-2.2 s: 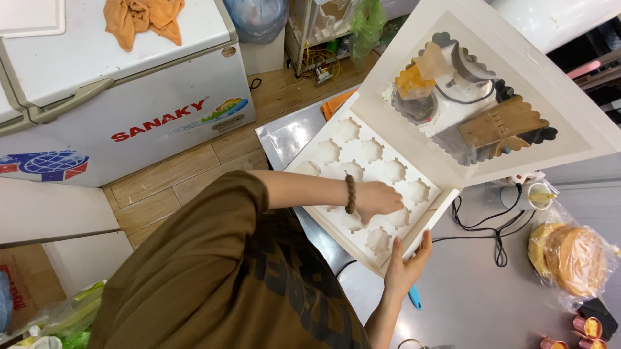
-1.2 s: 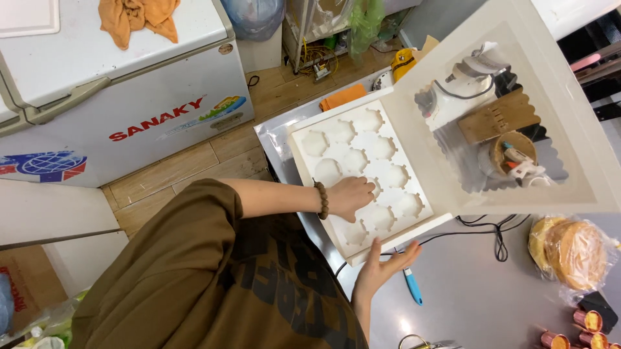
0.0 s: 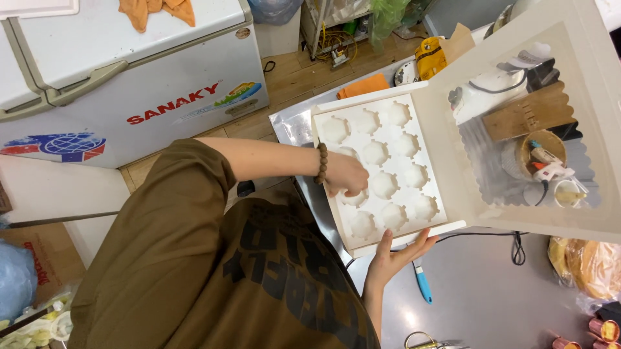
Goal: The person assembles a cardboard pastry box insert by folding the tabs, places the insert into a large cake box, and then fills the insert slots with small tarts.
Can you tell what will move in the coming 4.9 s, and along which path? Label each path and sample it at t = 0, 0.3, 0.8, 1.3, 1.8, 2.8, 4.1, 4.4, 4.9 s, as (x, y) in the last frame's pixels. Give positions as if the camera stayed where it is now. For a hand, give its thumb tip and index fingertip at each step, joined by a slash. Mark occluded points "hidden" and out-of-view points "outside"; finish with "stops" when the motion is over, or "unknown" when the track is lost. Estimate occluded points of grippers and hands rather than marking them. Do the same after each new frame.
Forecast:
left hand: (332, 189)/(340, 192) (338, 178)/(343, 187) (339, 207)/(346, 202) (347, 211)/(352, 210) (342, 219)/(348, 219) (374, 215)/(381, 212) (372, 145)/(371, 142) (371, 144)/(370, 136) (369, 145)/(366, 131)
right hand: (389, 229)/(429, 228) (389, 228)/(429, 226) (388, 226)/(429, 223) (392, 231)/(432, 227) (391, 228)/(430, 224) (398, 230)/(432, 227) (399, 240)/(429, 235) stops

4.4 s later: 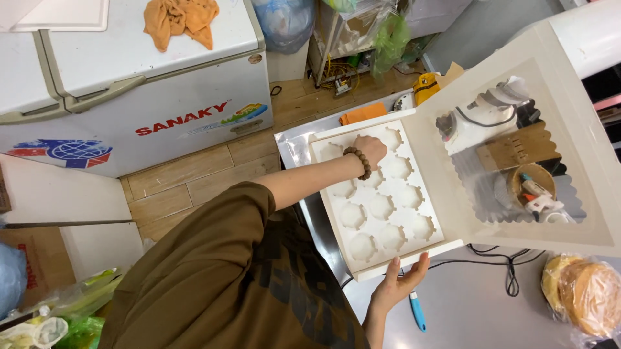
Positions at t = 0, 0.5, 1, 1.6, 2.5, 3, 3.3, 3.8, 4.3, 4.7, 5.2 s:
left hand: (373, 165)/(372, 158) (370, 166)/(368, 153) (377, 142)/(375, 143) (384, 133)/(382, 131) (373, 132)/(388, 119) (355, 126)/(392, 120) (358, 154)/(358, 149) (351, 172)/(348, 166) (369, 169)/(371, 168) (375, 177)/(377, 173) (395, 193)/(403, 198)

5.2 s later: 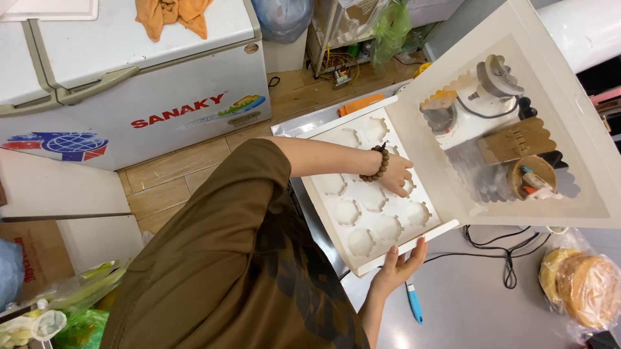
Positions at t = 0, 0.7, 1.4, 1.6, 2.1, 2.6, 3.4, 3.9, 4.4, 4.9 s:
left hand: (395, 185)/(404, 190) (373, 177)/(379, 176) (364, 186)/(362, 186) (379, 185)/(379, 176) (379, 178)/(381, 173) (389, 186)/(388, 185) (405, 212)/(406, 210) (391, 207)/(391, 212) (389, 212)/(397, 213) (397, 212)/(395, 209)

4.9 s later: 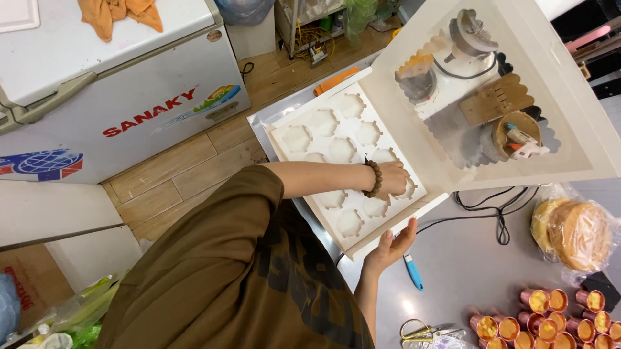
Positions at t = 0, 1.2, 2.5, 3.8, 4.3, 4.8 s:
white windowed cake box with slotted insert: (403, 139) (395, 144) (394, 147) (391, 147) (389, 141) (385, 144)
left hand: (384, 193)/(382, 191) (366, 236)/(370, 226) (351, 135)/(349, 128) (355, 111)/(350, 100) (348, 104)/(349, 95) (345, 113)/(343, 109)

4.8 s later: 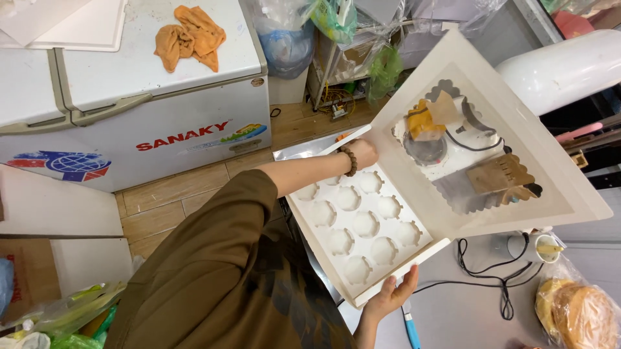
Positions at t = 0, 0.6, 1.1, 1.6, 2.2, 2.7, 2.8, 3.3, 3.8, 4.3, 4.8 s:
left hand: (365, 156)/(364, 152) (358, 162)/(362, 153) (352, 156)/(354, 134) (348, 153)/(354, 133) (385, 179)/(384, 177) (395, 192)/(392, 192) (394, 199)/(392, 197) (389, 193)/(388, 189) (400, 200)/(399, 199) (409, 200)/(407, 200) (410, 218)/(410, 216)

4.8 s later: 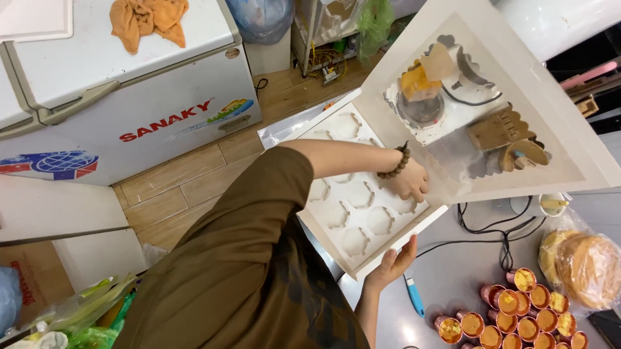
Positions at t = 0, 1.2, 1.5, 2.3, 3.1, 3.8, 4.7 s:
left hand: (401, 189)/(401, 186) (400, 187)/(399, 186) (418, 192)/(416, 191) (424, 207)/(423, 204) (408, 226)/(403, 214) (373, 188)/(391, 171) (320, 172)/(336, 135)
right hand: (394, 250)/(413, 237) (394, 248)/(415, 236) (396, 248)/(415, 235) (397, 245)/(416, 233) (395, 248)/(414, 235) (399, 249)/(418, 236) (422, 280)/(441, 285)

